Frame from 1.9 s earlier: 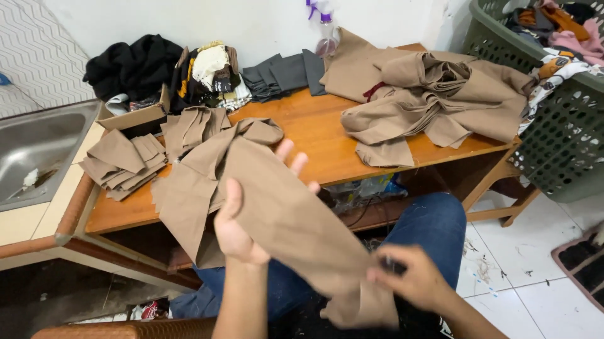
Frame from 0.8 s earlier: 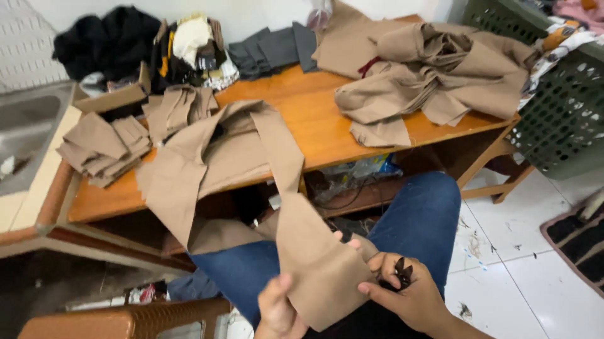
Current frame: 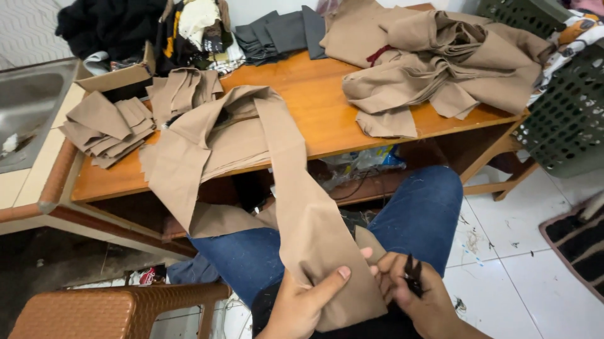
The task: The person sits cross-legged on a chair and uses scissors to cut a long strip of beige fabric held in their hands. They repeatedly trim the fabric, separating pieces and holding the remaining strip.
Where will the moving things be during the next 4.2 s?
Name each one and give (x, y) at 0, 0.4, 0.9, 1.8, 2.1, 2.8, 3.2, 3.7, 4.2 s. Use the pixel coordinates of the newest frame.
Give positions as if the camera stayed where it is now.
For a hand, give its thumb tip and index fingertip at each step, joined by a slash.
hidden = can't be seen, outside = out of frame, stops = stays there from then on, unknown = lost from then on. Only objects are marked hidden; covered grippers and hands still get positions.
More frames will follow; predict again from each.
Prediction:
small black scissors: (412, 277) (410, 267) (383, 283) (384, 283) (385, 283) (382, 279) (382, 278) (384, 274) (386, 274)
left hand: (350, 269)/(353, 241) (369, 283)/(363, 257) (367, 280)/(355, 250) (371, 273)/(365, 265) (373, 273)/(370, 271) (372, 272)/(367, 267) (372, 272)/(364, 263) (363, 267)/(352, 248) (368, 269)/(353, 243)
right hand: (399, 285)/(402, 293) (425, 267)/(398, 279) (388, 276)/(382, 303) (387, 275)/(383, 308) (387, 274)/(384, 309) (387, 271)/(387, 312) (387, 270)/(387, 310) (389, 267)/(382, 304) (390, 265)/(386, 307)

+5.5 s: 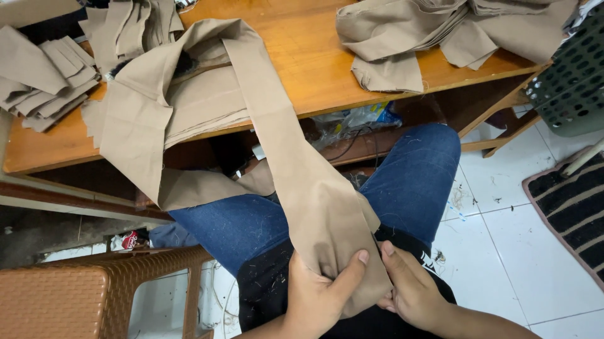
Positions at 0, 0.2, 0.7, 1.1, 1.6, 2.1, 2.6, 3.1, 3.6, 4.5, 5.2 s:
long beige fabric strip: (299, 176) (299, 176) (300, 176) (300, 176) (305, 174) (308, 174) (310, 174) (316, 173) (303, 177) (302, 175) (307, 172)
small black scissors: (379, 250) (381, 250) (380, 249) (379, 247) (381, 245) (381, 245) (381, 241) (402, 256) (401, 264) (383, 243) (383, 239)
left hand: (362, 254)/(346, 223) (363, 253)/(349, 226) (363, 253)/(347, 226) (363, 254)/(346, 224) (366, 258)/(349, 224) (367, 259)/(346, 220) (368, 259)/(346, 218) (340, 267)/(346, 219) (336, 227)/(334, 204) (366, 235)/(364, 232) (369, 238)/(365, 234)
right hand: (387, 243)/(378, 286) (388, 242)/(377, 286) (386, 243)/(380, 288) (386, 242)/(379, 288) (387, 239)/(381, 286) (388, 239)/(379, 285) (390, 237)/(378, 282) (376, 260)/(383, 271) (379, 268)/(396, 282) (387, 237)/(366, 259) (389, 234)/(378, 268)

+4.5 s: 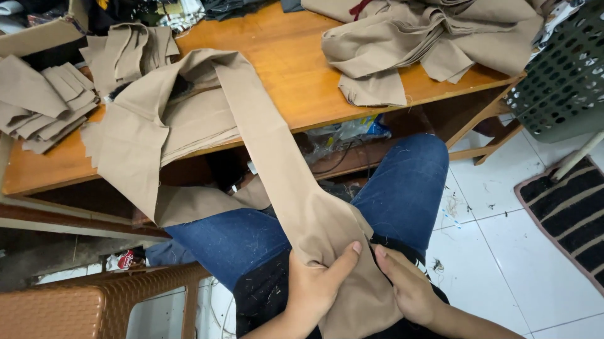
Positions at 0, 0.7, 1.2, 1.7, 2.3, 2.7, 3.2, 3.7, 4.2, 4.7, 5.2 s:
long beige fabric strip: (293, 188) (297, 185) (297, 186) (299, 186) (300, 188) (307, 194) (296, 191) (304, 191) (290, 202) (276, 202) (273, 203)
small black scissors: (374, 252) (373, 249) (373, 247) (374, 243) (383, 250) (388, 259) (382, 279) (385, 281) (390, 277) (382, 261) (372, 251)
left hand: (355, 244)/(353, 241) (358, 247)/(354, 244) (359, 247)/(354, 241) (364, 250)/(362, 245) (363, 249)/(349, 208) (315, 242)/(330, 209) (324, 221)/(327, 204) (299, 219)/(318, 205) (350, 256)/(338, 211) (354, 251)/(345, 228) (351, 243)/(340, 227)
right hand: (377, 246)/(358, 268) (379, 243)/(369, 277) (379, 244)/(373, 278) (383, 241)/(373, 265) (386, 244)/(371, 257) (367, 259)/(373, 270) (360, 279)/(375, 289) (362, 283)/(379, 291) (368, 278)/(383, 289) (385, 259)/(375, 283) (382, 248)/(363, 263)

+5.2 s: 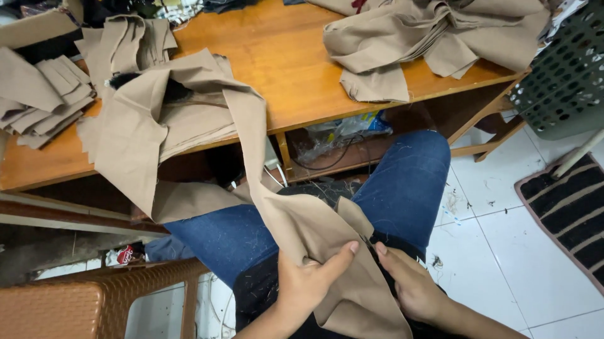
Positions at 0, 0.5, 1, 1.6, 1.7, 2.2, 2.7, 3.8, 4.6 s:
long beige fabric strip: (274, 202) (274, 202) (275, 200) (275, 200) (275, 200) (277, 200) (279, 199) (290, 197) (294, 195)
right hand: (383, 247)/(364, 262) (375, 244)/(367, 280) (376, 244)/(370, 279) (374, 243)/(359, 279) (373, 243)/(359, 278) (374, 243)/(360, 273) (375, 244)/(356, 268) (374, 244)/(369, 274) (378, 244)/(378, 270)

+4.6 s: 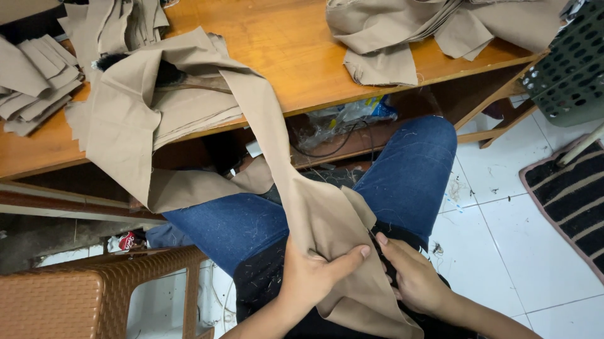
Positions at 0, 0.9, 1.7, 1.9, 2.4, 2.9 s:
long beige fabric strip: (293, 186) (299, 184) (310, 184) stops
small black scissors: (377, 244) (377, 239) (379, 230) stops
left hand: (364, 247)/(342, 209) (360, 238)/(344, 210) (366, 240)/(364, 219) (368, 241)/(371, 217) (367, 243)/(364, 231) (368, 244)/(366, 233)
right hand: (382, 235)/(381, 262) (384, 227)/(382, 269) (385, 221)/(383, 264) (384, 221)/(371, 261) (386, 219)/(381, 259) (387, 219)/(361, 241)

